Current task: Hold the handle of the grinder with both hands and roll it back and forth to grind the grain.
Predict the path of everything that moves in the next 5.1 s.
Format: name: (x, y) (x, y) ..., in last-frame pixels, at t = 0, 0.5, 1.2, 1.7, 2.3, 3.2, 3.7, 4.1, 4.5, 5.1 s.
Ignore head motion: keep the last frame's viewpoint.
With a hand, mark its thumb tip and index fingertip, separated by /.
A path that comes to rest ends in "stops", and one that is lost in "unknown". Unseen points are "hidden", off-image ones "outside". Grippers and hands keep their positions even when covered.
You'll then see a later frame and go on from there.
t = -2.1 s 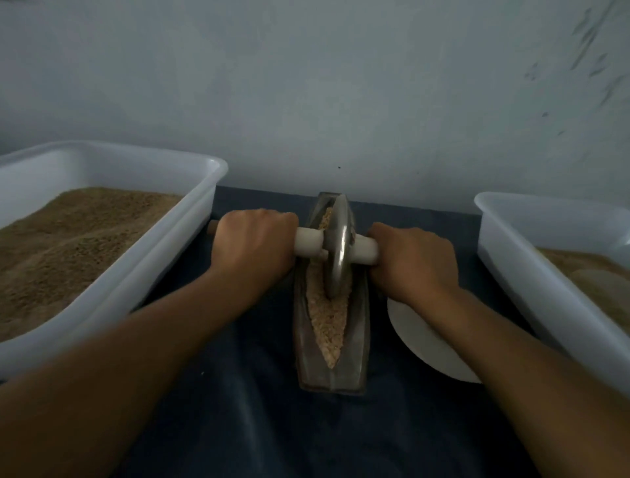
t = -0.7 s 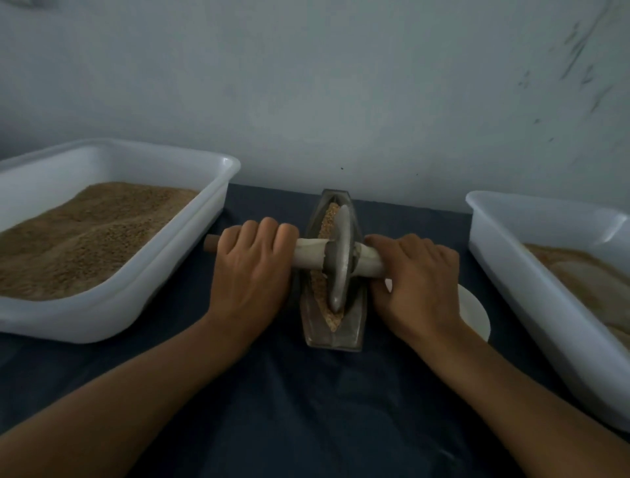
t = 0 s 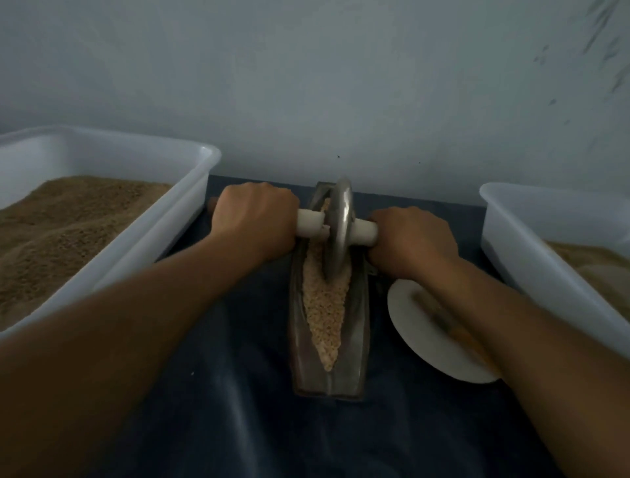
metal grinding wheel with wrapped wooden handle: (339, 228) (336, 225) (344, 268) (333, 248) (337, 219) (329, 270) (338, 250) (340, 226) (336, 228) (330, 264)
left hand: (289, 226)/(283, 215) (291, 228)/(284, 215) (278, 255)/(275, 248) (271, 242)/(265, 245) (290, 228)/(282, 213) (275, 269)/(265, 262) (281, 251)/(272, 245) (288, 232)/(281, 218) (289, 229)/(281, 218) (272, 253)/(265, 258)
right hand: (367, 246)/(372, 237) (365, 241)/(375, 236) (377, 288)/(381, 264) (374, 255)/(381, 249) (368, 241)/(380, 236) (380, 281)/(378, 253) (372, 257)/(380, 254) (363, 252)/(375, 243) (362, 243)/(373, 238) (376, 268)/(374, 238)

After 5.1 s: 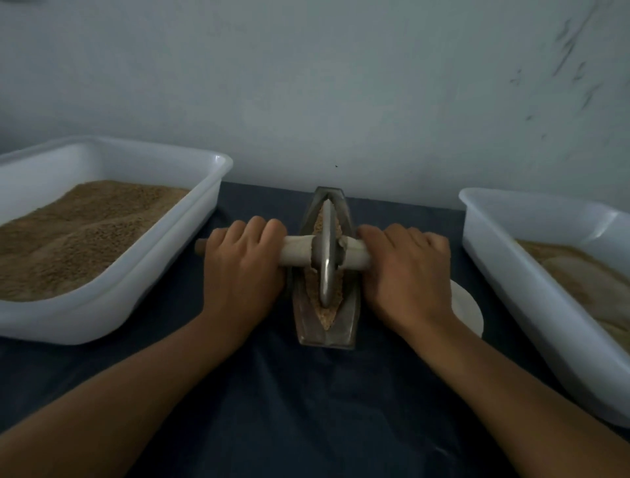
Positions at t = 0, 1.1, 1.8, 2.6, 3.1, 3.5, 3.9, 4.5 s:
metal grinding wheel with wrapped wooden handle: (328, 252) (334, 221) (334, 244) (335, 237) (337, 220) (333, 226) (332, 235) (335, 254)
left hand: (279, 242)/(273, 246) (285, 230)/(282, 217) (282, 239)/(280, 236) (290, 239)/(284, 225) (285, 221)/(281, 210) (285, 235)/(281, 221) (284, 248)/(278, 232) (280, 258)/(277, 244)
right hand: (367, 256)/(365, 231) (361, 247)/(370, 243) (362, 254)/(363, 238) (361, 251)/(368, 243) (358, 244)/(368, 239) (357, 247)/(371, 242) (363, 253)/(369, 249) (367, 264)/(376, 258)

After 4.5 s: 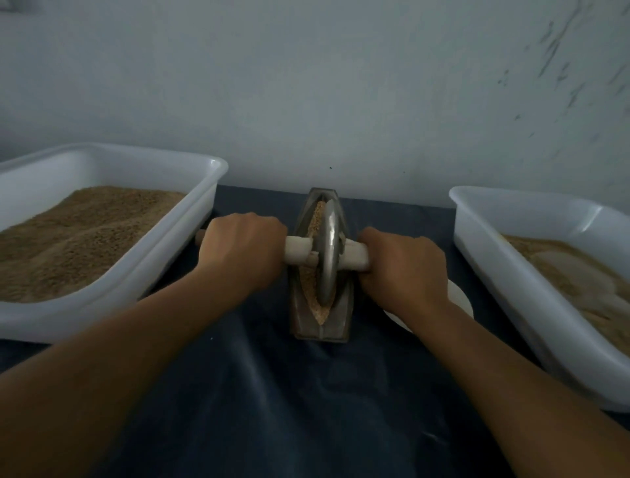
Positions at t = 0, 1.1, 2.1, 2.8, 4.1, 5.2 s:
metal grinding wheel with wrapped wooden handle: (329, 252) (329, 232) (330, 223) (324, 244) (327, 252) (329, 222)
left hand: (275, 258)/(273, 244) (286, 230)/(280, 220) (288, 215)/(283, 211) (279, 231)/(271, 237) (274, 249)/(268, 240) (289, 228)/(282, 213)
right hand: (360, 261)/(369, 256) (357, 249)/(362, 244) (353, 239)/(358, 234) (361, 247)/(361, 242) (362, 262)/(361, 235) (353, 243)/(363, 236)

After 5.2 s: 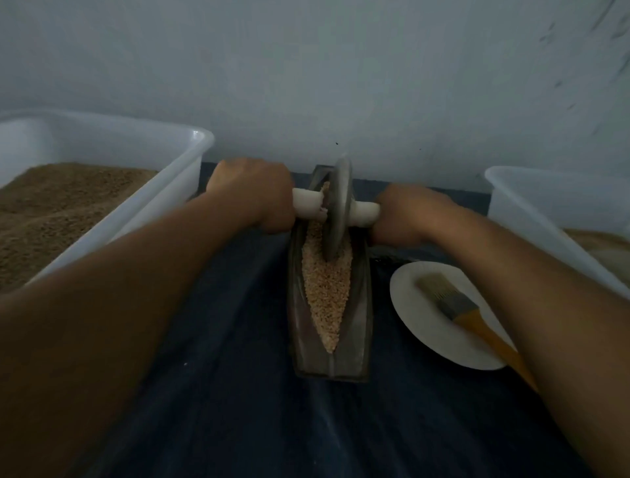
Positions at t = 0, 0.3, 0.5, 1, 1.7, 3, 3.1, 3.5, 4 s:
metal grinding wheel with wrapped wooden handle: (338, 209) (332, 204) (332, 208) (340, 238) (336, 232) (337, 234) (337, 240) (337, 248) (334, 212)
left hand: (289, 217)/(280, 198) (287, 220)/(279, 206) (286, 213)/(280, 203) (283, 233)/(272, 225) (279, 223)/(267, 222) (280, 224)/(269, 221) (280, 224)/(269, 225) (276, 230)/(261, 234) (286, 219)/(275, 203)
right hand: (366, 236)/(378, 227) (368, 236)/(378, 224) (366, 224)/(377, 221) (375, 252)/(371, 218) (375, 245)/(381, 234) (374, 247)/(380, 236) (376, 253)/(380, 237) (379, 265)/(382, 239) (368, 230)/(373, 223)

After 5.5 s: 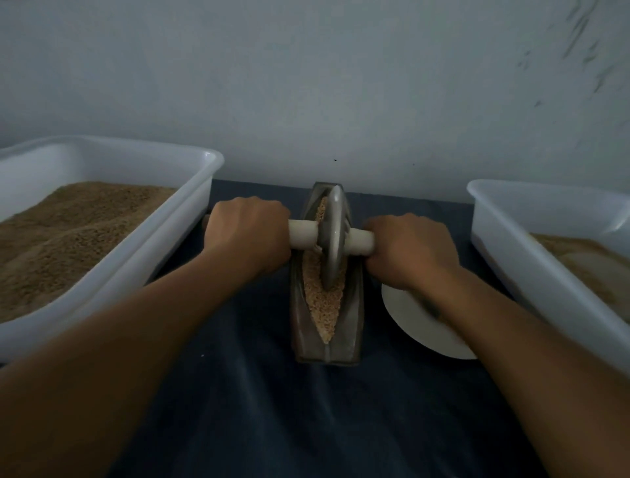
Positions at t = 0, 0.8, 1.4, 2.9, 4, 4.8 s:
metal grinding wheel with wrapped wooden handle: (334, 238) (329, 258) (334, 244) (337, 233) (336, 234) (337, 214)
left hand: (288, 241)/(277, 227) (268, 245)/(260, 249) (271, 241)/(267, 241) (281, 232)/(275, 225) (285, 229)/(277, 223) (285, 224)/(280, 209)
right hand: (368, 253)/(369, 246) (371, 263)/(373, 246) (373, 250)/(379, 245) (360, 245)/(361, 231) (366, 249)/(372, 239) (365, 247)/(382, 239)

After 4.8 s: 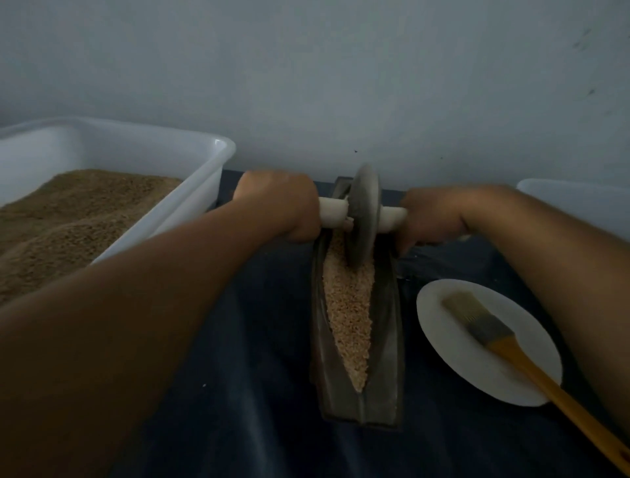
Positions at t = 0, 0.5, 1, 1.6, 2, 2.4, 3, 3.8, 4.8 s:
metal grinding wheel with wrapped wooden handle: (363, 215) (365, 223) (362, 239) (364, 262) (352, 273) (359, 277) (368, 277) (358, 273) (361, 224)
left hand: (303, 225)/(298, 207) (302, 229)/(295, 212) (301, 249)/(292, 228) (300, 267)/(287, 244) (277, 287)/(270, 284) (279, 276)/(272, 271) (281, 243)/(270, 259) (287, 267)/(276, 266) (303, 235)/(296, 219)
right hand: (394, 254)/(415, 246) (389, 260)/(406, 253) (395, 273)/(406, 267) (401, 285)/(405, 271) (413, 285)/(424, 275) (414, 287)/(423, 275) (431, 281)/(426, 267) (412, 284)/(416, 266) (392, 256)/(409, 246)

